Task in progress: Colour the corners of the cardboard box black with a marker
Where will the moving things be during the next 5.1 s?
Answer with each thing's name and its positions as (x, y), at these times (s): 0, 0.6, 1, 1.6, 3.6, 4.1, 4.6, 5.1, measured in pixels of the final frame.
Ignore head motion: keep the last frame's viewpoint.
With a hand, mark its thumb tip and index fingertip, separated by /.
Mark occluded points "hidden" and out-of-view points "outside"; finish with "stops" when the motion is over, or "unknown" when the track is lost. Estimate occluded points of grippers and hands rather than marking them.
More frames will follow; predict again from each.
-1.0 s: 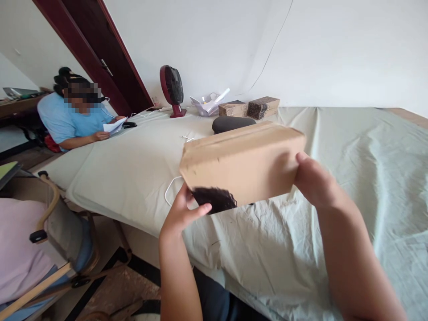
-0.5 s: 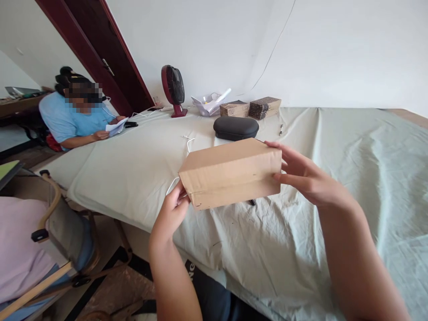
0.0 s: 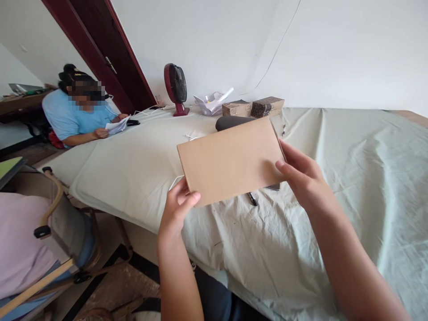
cardboard box with blackened corner: (231, 161) (242, 172) (229, 165) (224, 164) (221, 182) (223, 185) (226, 191) (231, 190)
black marker: (252, 199) (252, 199) (252, 199) (252, 199) (258, 207) (267, 194) (269, 179) (260, 180)
left hand: (199, 191)/(200, 176) (198, 198)/(198, 172) (183, 176)/(187, 177) (187, 176)/(194, 177) (184, 178)/(189, 172) (183, 176)/(189, 169) (187, 176)/(191, 176) (187, 180)/(193, 171)
right hand: (275, 160)/(270, 137) (274, 156)/(274, 136) (276, 159)/(267, 155) (274, 165)/(266, 152) (249, 188)/(249, 189) (252, 164)/(255, 179) (256, 179)/(252, 159) (245, 189)/(242, 174)

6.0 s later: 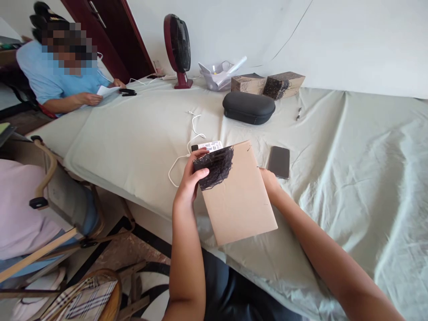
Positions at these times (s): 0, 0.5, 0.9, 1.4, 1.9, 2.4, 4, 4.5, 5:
cardboard box with blackened corner: (235, 192) (236, 191) (238, 189) (240, 190) (234, 188) (226, 189) (243, 198) (226, 191) (218, 189)
black marker: (286, 181) (290, 187) (286, 147) (272, 168) (327, 178) (272, 172) hidden (310, 143) (305, 196)
left hand: (208, 169)/(208, 153) (209, 169)/(209, 153) (209, 163)/(206, 149) (218, 177)/(206, 146) (222, 168)/(208, 142) (219, 181)/(200, 143) (241, 245)/(233, 158) (217, 225)/(206, 150) (207, 207)/(195, 146)
right hand: (251, 177)/(250, 178) (255, 178)/(255, 168) (285, 146)/(287, 141) (253, 165)/(268, 154) (266, 156)/(269, 156) (232, 159)/(235, 160) unknown

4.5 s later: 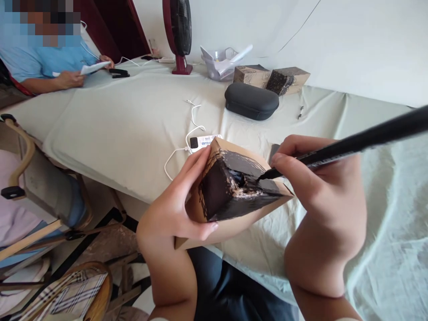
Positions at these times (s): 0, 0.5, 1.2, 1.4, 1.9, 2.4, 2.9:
cardboard box with blackened corner: (235, 192) (225, 188) (228, 189) (225, 189) (216, 181) (212, 177) (208, 174)
black marker: (344, 146) (350, 211) (335, 147) (360, 145) (361, 141) (279, 165) (273, 181)
left hand: (223, 227)/(215, 146) (212, 207)/(200, 140) (205, 213)/(200, 145) (204, 208)/(197, 143) (194, 188)/(191, 143) unknown
right hand: (272, 158)/(283, 178) (263, 176)/(268, 198) (264, 150)/(275, 170) (275, 154)/(284, 175) (296, 119)/(295, 124) (269, 158)/(272, 151) (268, 180)/(262, 178)

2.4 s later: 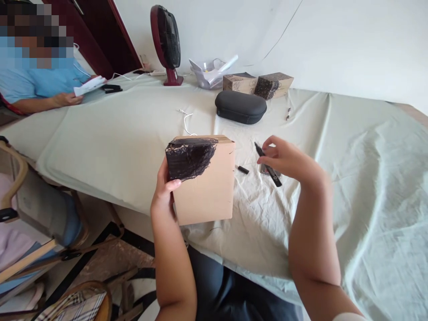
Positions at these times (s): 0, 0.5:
black marker: (268, 166) (266, 181)
right hand: (259, 160)/(261, 153) (261, 181)/(256, 179)

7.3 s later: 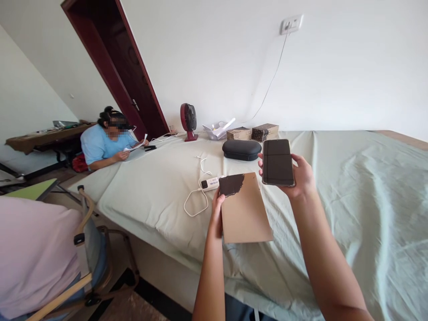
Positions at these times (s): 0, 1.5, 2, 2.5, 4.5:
cardboard box with blackened corner: (245, 209) (242, 207) (271, 215) (234, 203) (260, 208)
black smartphone: (278, 162) (277, 171) (274, 185) (271, 197) hidden
left hand: (225, 195)/(225, 184) (222, 199)/(218, 189) (248, 202)/(235, 186) unknown
right hand: (287, 154)/(269, 149) (274, 162)/(270, 166) unknown

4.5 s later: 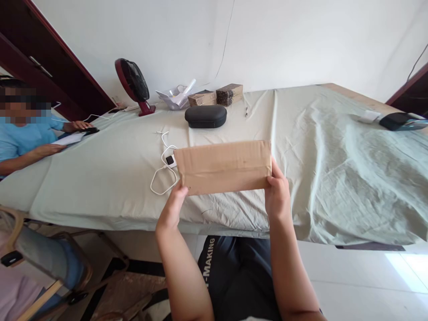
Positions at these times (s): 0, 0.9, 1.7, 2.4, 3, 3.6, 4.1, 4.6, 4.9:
cardboard box with blackened corner: (223, 168) (226, 170) (221, 171) (223, 164) (214, 165) (222, 163) (225, 163) (217, 165) (220, 163)
left hand: (184, 185)/(191, 173) (182, 187)/(192, 178) (191, 185)/(184, 176) (189, 184)/(180, 184) (202, 192)/(190, 177) (207, 195)/(188, 171) (203, 193)/(182, 164) (166, 178)/(178, 163) (185, 181)/(175, 165)

